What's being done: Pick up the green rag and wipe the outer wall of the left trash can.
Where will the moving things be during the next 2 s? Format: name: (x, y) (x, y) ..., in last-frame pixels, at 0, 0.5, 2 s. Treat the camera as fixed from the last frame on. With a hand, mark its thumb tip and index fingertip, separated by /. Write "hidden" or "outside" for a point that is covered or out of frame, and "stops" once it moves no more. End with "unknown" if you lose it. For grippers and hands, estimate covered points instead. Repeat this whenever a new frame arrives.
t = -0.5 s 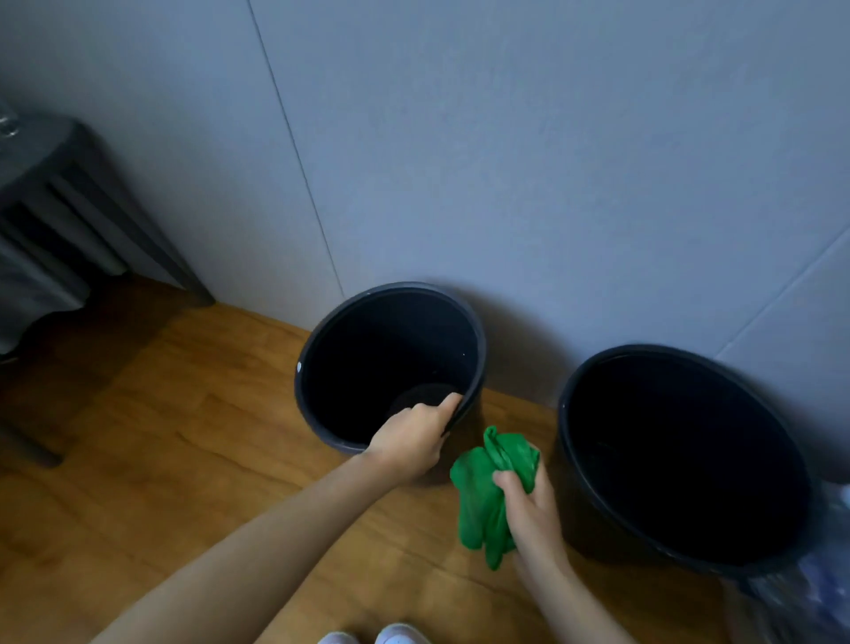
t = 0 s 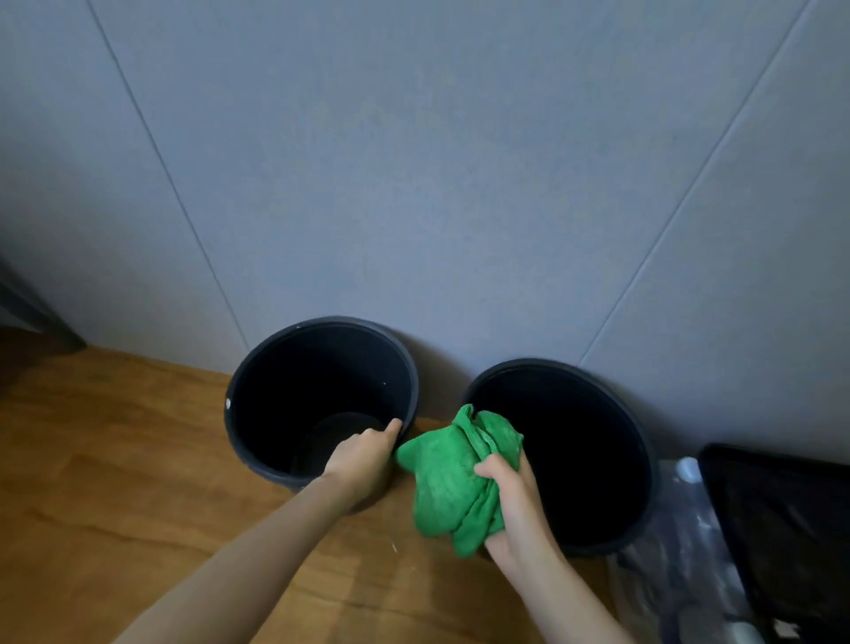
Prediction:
green rag: (460, 478) (609, 536) outside
left hand: (383, 450)/(396, 414) (594, 473)/(585, 404) outside/(836, 487)
right hand: (469, 468)/(469, 430) (632, 518)/(616, 468) outside

